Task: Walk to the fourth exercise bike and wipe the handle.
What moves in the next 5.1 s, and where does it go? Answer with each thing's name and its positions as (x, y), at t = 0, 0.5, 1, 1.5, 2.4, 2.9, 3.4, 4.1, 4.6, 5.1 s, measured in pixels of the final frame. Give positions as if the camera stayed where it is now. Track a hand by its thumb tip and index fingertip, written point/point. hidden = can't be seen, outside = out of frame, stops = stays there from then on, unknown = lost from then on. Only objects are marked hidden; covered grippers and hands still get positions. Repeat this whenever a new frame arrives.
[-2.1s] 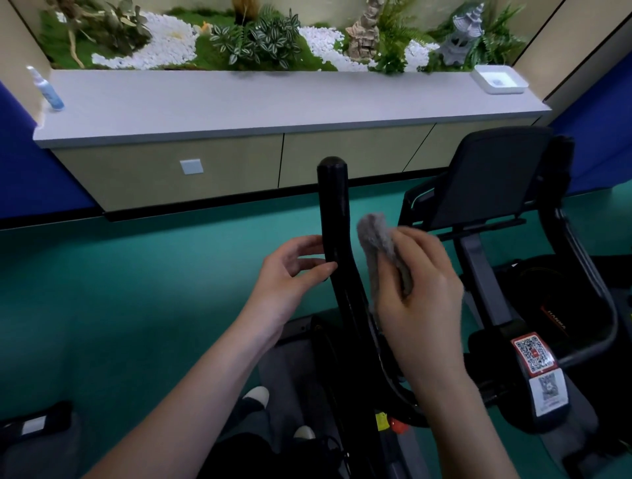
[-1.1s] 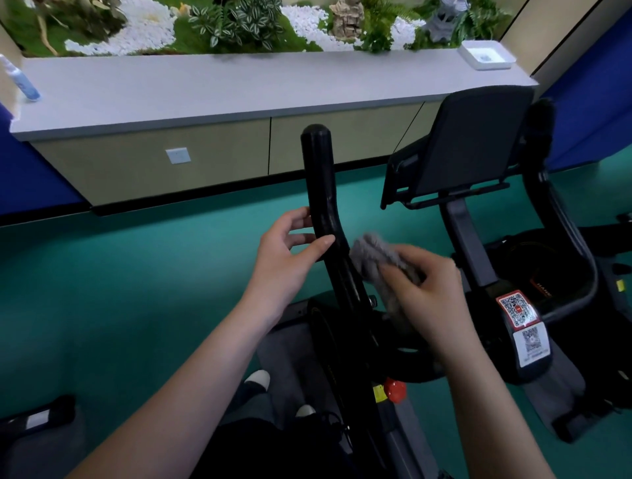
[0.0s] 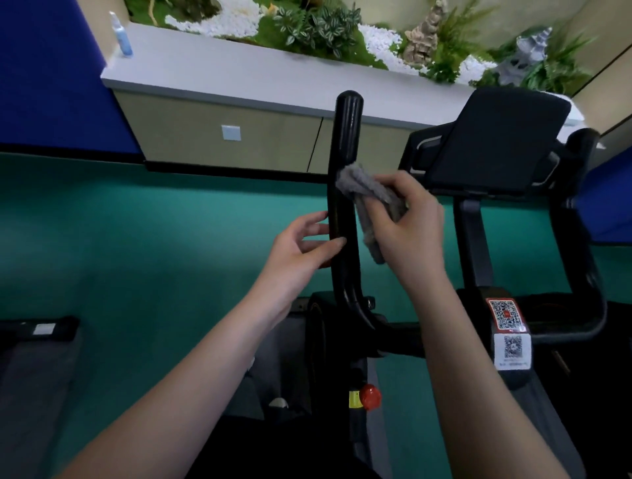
grey cleaning cloth: (367, 196) (337, 178) (307, 201) (320, 220) (314, 225) (366, 206) (378, 220) (381, 282) (384, 292) (388, 303)
left hand: (340, 240)/(331, 212) (347, 249)/(336, 222) (344, 256)/(339, 238) (345, 263)/(338, 251) (345, 263)/(336, 251) (341, 268)/(339, 250) (340, 270)/(340, 252) (339, 269)/(330, 247) (341, 241)/(347, 216) (351, 242)/(355, 227)
right hand: (369, 197)/(363, 186) (339, 182)/(327, 165) (312, 199)/(302, 192) (325, 222)/(309, 212) (309, 219)/(302, 218) (371, 201)/(363, 198) (380, 215)/(372, 208) (360, 264)/(349, 266) (388, 287)/(376, 285) (400, 325)/(393, 292)

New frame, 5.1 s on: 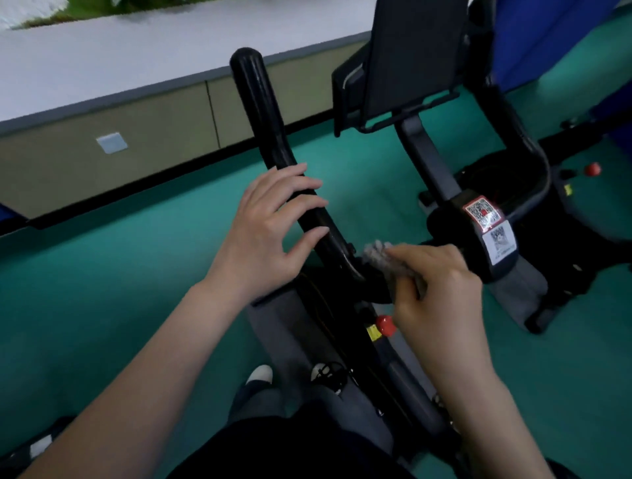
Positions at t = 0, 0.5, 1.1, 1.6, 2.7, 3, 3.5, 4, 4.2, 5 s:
grey cleaning cloth: (387, 262) (388, 248) (391, 242) (330, 269) (311, 311) (308, 305) (384, 331) (346, 326) (346, 324) (386, 302)
right hand: (407, 277)/(387, 250) (396, 259)/(374, 238) (407, 251)/(386, 238) (351, 285)/(344, 264) (321, 302)/(318, 297) (322, 286)/(322, 273) (399, 320)/(403, 310) (363, 311)/(380, 305) (361, 309)/(374, 303) (394, 308)/(402, 295)

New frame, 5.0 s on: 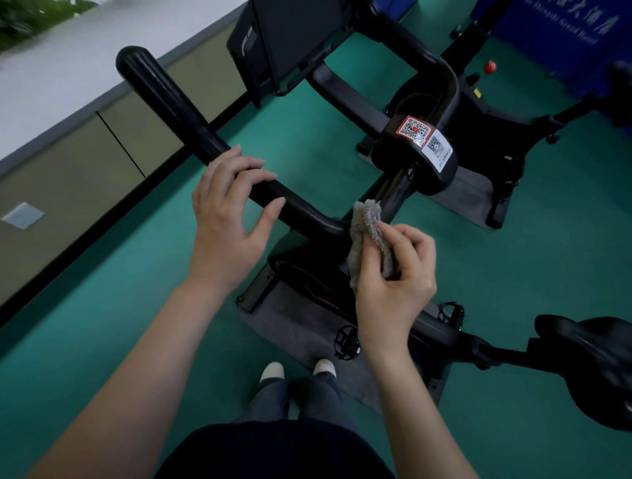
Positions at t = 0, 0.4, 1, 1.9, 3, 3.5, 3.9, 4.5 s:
grey cleaning cloth: (365, 239) (387, 223) (428, 186) (394, 173) (387, 237) (374, 252) (439, 174) (367, 183)
left hand: (278, 194)/(269, 176) (317, 198)/(299, 183) (371, 220)/(356, 222) (368, 222)/(356, 224) (371, 220)/(356, 223) (370, 220)/(355, 223) stops
right hand: (374, 241)/(376, 227) (396, 223)/(399, 210) (434, 182)/(436, 172) (399, 168)/(386, 163) (390, 211)/(390, 205) (370, 234)/(362, 222) (439, 172)/(433, 161) (378, 174)/(355, 188)

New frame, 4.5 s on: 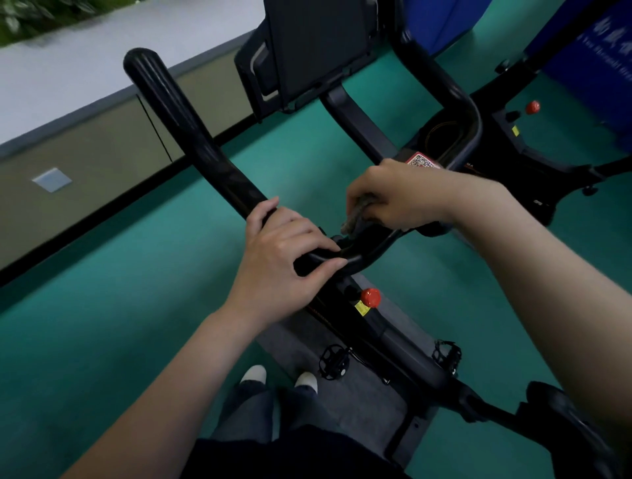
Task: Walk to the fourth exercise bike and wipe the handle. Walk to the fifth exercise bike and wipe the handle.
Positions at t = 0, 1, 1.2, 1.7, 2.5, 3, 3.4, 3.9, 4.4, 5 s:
grey cleaning cloth: (359, 213) (340, 220) (293, 237) (266, 368) outside outside hidden hidden hidden hidden
left hand: (348, 256)/(337, 253) (285, 264)/(283, 257) (254, 290)/(248, 277) (213, 428)/(182, 386) outside outside outside outside unknown
right hand: (372, 206)/(347, 216) (343, 195)/(333, 176) (295, 210)/(283, 195) (252, 343)/(237, 349) outside outside unknown

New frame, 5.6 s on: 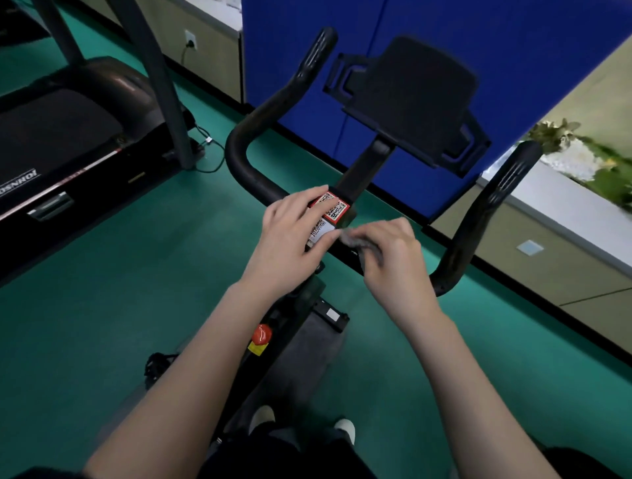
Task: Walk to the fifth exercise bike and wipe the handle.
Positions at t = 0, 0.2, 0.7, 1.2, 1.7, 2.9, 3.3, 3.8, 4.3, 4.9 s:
grey cleaning cloth: (359, 244) (389, 256) (357, 254) (384, 230) (387, 244) (390, 259) (350, 330) (329, 287) (347, 299) (418, 298)
right hand: (370, 247)/(346, 237) (400, 259)/(372, 247) (372, 264)/(353, 256) (383, 227)/(368, 220) (380, 241)/(369, 236) (384, 255)/(371, 255) (347, 320)/(344, 311) (335, 268)/(337, 261) (355, 282)/(357, 273) (408, 295)/(419, 286)

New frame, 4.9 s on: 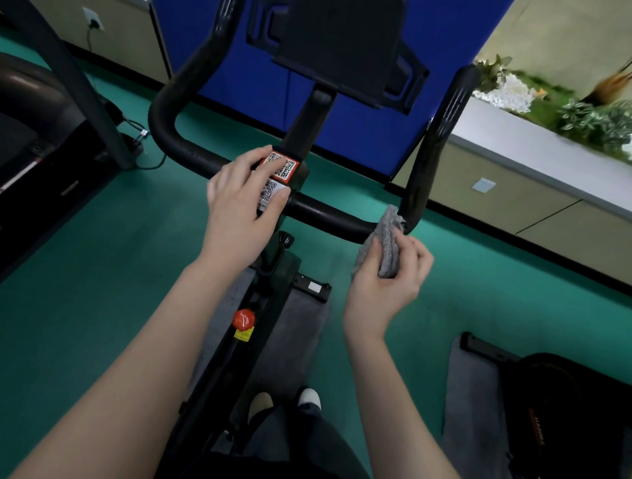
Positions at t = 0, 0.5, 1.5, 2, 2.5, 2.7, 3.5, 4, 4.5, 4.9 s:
grey cleaning cloth: (385, 242) (410, 225) (390, 192) (414, 247) (376, 273) (400, 260) (414, 188) (390, 186) (390, 183) (393, 166)
left hand: (283, 186)/(282, 158) (365, 241)/(356, 206) (366, 238)/(355, 215) (401, 231)/(391, 219) (406, 227)/(396, 216) (405, 230)/(396, 217) (419, 223)/(403, 214) (420, 226)/(403, 217) stops
right hand: (375, 242)/(384, 230) (412, 230)/(412, 214) (402, 193)/(392, 185) (405, 248)/(421, 239) (380, 249)/(380, 236) (404, 241)/(402, 230) (430, 195)/(406, 178) (392, 184)/(385, 188) (400, 176)/(392, 185) (402, 163)/(393, 164)

